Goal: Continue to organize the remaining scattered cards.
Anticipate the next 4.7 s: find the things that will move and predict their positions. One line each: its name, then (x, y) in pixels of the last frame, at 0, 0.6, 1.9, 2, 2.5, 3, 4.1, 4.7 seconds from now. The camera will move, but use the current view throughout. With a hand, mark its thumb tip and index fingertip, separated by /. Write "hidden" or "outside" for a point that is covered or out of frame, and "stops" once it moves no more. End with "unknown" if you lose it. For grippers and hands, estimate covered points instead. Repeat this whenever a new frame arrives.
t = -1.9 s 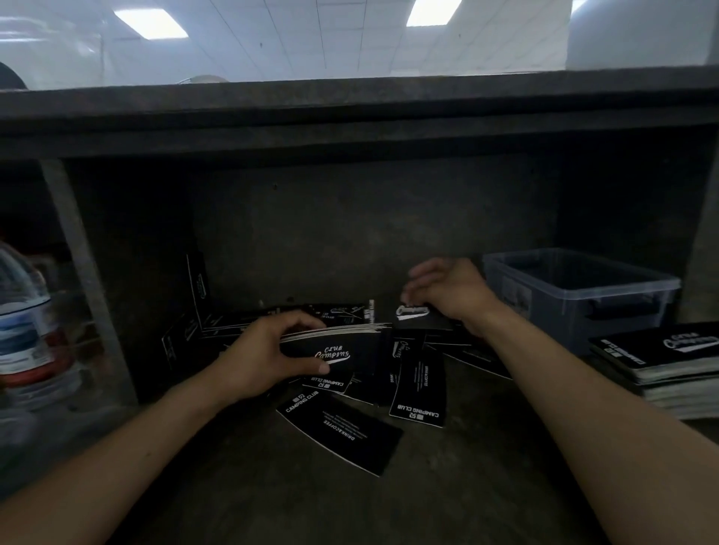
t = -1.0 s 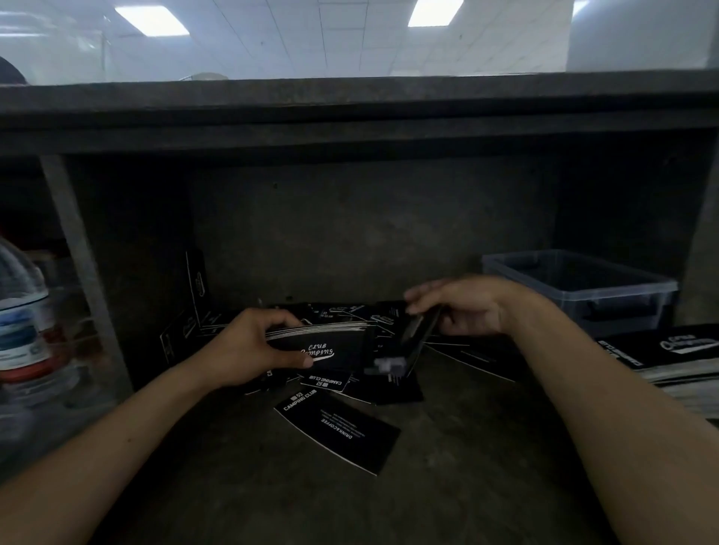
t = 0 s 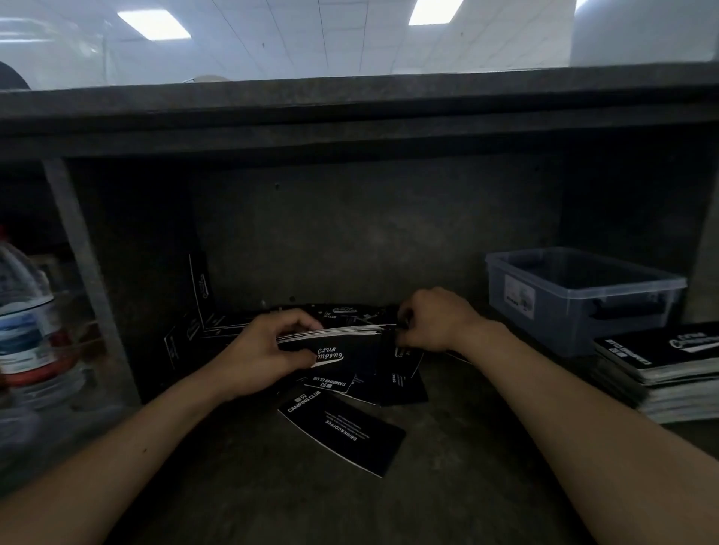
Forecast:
black card with white logo: hidden hidden hidden hidden (414, 300) (377, 294) hidden hidden
black card with small white text: (400, 382) (400, 382) (400, 382) (400, 382) (400, 382) (400, 382) (431, 382) (429, 384)
left hand: (312, 358)/(324, 334) (318, 362)/(328, 323) (324, 362)/(341, 329) (325, 362)/(340, 326) (324, 363)/(334, 341) (323, 369)/(319, 295) (326, 368)/(335, 335) (329, 376)/(325, 300)
right hand: (394, 338)/(398, 318) (400, 339)/(404, 317) (398, 344)/(420, 332) (411, 343)/(422, 318) (403, 299)/(405, 280) (398, 280)/(390, 265) (418, 362)/(433, 336) (377, 319)/(369, 316)

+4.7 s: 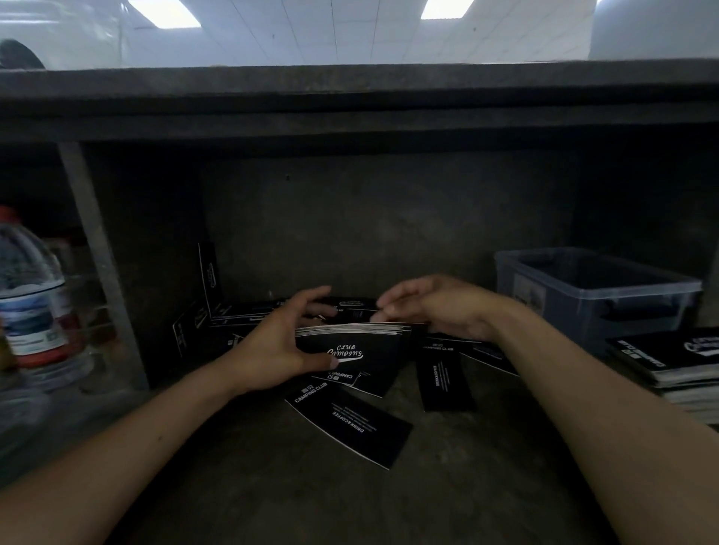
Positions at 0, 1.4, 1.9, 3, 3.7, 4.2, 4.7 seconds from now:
stack of black cards: (351, 346) (350, 342) (342, 334) (303, 312) (317, 336) (323, 331) (326, 332)
black card with small white text: (444, 380) (444, 380) (417, 382) hidden hidden hidden hidden
black card with white logo: hidden hidden hidden hidden hidden (402, 326) (418, 295)
left hand: (336, 368)/(333, 292) (340, 362)/(348, 316) (331, 353)/(337, 313) (295, 330)/(291, 307) (305, 354)/(307, 326) (310, 353)/(305, 321) (312, 357)/(310, 318)
right hand: (386, 313)/(378, 310) (435, 343)/(445, 327) (437, 381)/(407, 347) (383, 329)/(402, 332) (393, 343)/(408, 334) (385, 315)/(375, 305) (407, 262)/(421, 252)

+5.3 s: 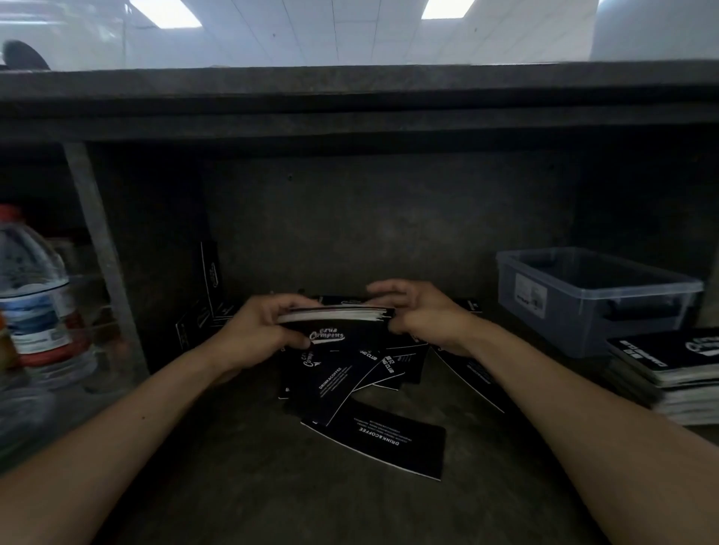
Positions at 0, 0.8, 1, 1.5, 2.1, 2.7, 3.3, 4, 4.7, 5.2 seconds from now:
stack of black cards: (334, 327) (312, 318) (311, 318) (309, 315) (315, 312) (308, 317) (318, 316) (318, 317) (308, 319) (325, 315)
black card with small white text: (336, 384) (335, 383) (394, 350) hidden hidden hidden hidden hidden hidden hidden
black card with white logo: hidden hidden hidden hidden (403, 304) (368, 299) hidden hidden hidden hidden
black card with white logo: hidden hidden hidden hidden hidden hidden hidden (381, 325) (373, 290) (333, 317)
left hand: (303, 348)/(322, 310) (286, 335)/(295, 308) (285, 337)/(294, 305) (288, 335)/(296, 301) (292, 331)/(300, 297) (300, 347)/(304, 297) (288, 327)/(303, 300) (296, 336)/(303, 298) (299, 339)/(304, 299) (292, 328)/(305, 302)
right hand: (390, 335)/(368, 296) (345, 373)/(346, 347) (396, 345)/(388, 332) (405, 364)/(390, 337) (397, 314)/(385, 287) (386, 280)/(392, 266) (386, 347)/(395, 332) (365, 344)/(369, 317) (388, 286)/(394, 260) (400, 357)/(394, 332)

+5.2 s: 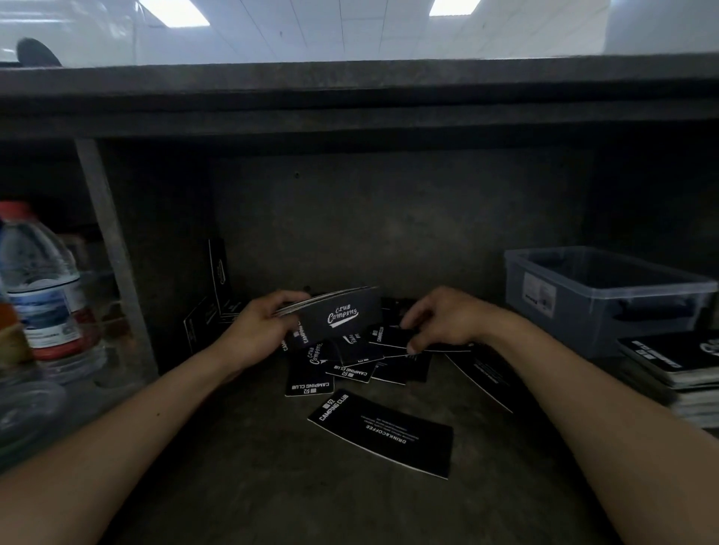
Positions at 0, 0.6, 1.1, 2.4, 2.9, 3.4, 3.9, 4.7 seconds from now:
stack of black cards: (331, 312) (323, 315) (329, 316) (314, 310) (329, 317) (316, 311) (324, 313) (331, 312)
black card with white logo: (416, 339) (364, 327) hidden hidden hidden hidden hidden hidden
black card with white logo: hidden hidden hidden (425, 306) (359, 323) (320, 312) hidden hidden
black card with white logo: hidden hidden hidden hidden hidden (400, 346) (404, 295) (339, 312)
left hand: (299, 325)/(311, 299) (325, 340)/(315, 300) (310, 340)/(318, 300) (301, 330)/(299, 299) (320, 333)/(320, 308) (286, 312)/(305, 303) (287, 330)/(310, 295) (307, 320)/(311, 291)
right hand: (407, 355)/(401, 330) (354, 311)/(368, 295) (370, 295)/(373, 307) (417, 303)/(415, 281) (365, 291)/(388, 285) (377, 352)/(393, 326) (410, 279)/(414, 245) (388, 364)/(412, 335)

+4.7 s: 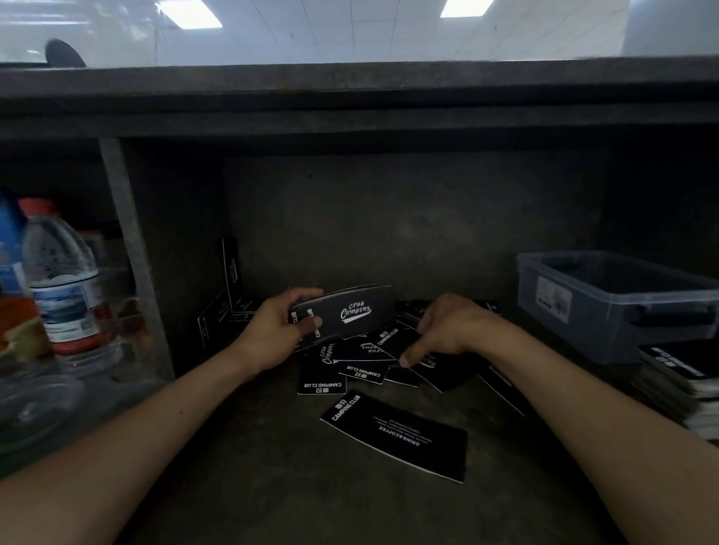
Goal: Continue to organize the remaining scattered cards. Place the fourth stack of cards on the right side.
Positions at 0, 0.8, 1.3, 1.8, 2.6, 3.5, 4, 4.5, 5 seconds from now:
stack of black cards: (343, 312) (337, 310) (339, 316) (340, 315) (342, 318) (351, 322) (372, 317) (668, 335) outside
black card with white logo: (425, 360) (360, 328) hidden hidden hidden hidden hidden hidden hidden
black card with white logo: hidden hidden hidden (442, 306) (373, 325) hidden hidden hidden hidden
left hand: (319, 320)/(323, 292) (309, 307)/(332, 298) (311, 334)/(326, 298) (311, 330)/(323, 299) (331, 349)/(330, 297) (323, 328)/(324, 291) (347, 317)/(360, 289) (657, 332)/(652, 326) outside
right hand: (400, 366)/(423, 337) (378, 327)/(388, 303) (423, 322)/(432, 313) (439, 311)/(440, 303) (384, 317)/(391, 296) (375, 319)/(378, 286) (407, 317)/(405, 284) outside outside

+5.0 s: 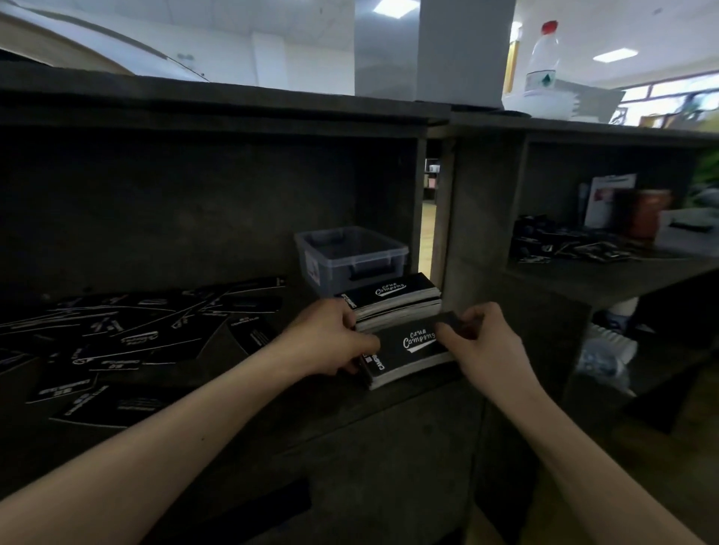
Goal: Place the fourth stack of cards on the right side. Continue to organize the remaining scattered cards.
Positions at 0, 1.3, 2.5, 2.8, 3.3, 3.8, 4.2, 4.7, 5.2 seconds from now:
stack of black cards: (411, 347) (370, 360) (414, 347) stops
black card with small white text: (121, 407) (121, 407) (121, 407) (121, 407) (128, 363) hidden hidden hidden hidden
black card with white logo: hidden hidden hidden hidden hidden hidden (188, 291) (113, 312) (75, 289)
left hand: (380, 346)/(364, 333) (349, 386)/(340, 344) (364, 347)/(331, 351) (209, 345)/(197, 313) (71, 322)/(54, 300) (119, 320)/(112, 302) (81, 334)/(69, 312) (91, 327)/(90, 292) (37, 308)/(58, 280)
right hand: (436, 325)/(460, 315) (353, 320)/(359, 317) (397, 273)/(397, 266) (275, 293)/(277, 274) (136, 363)/(176, 306) (142, 310)/(172, 308) (201, 303)/(213, 279) (173, 305)/(160, 293) (164, 330)/(170, 320)

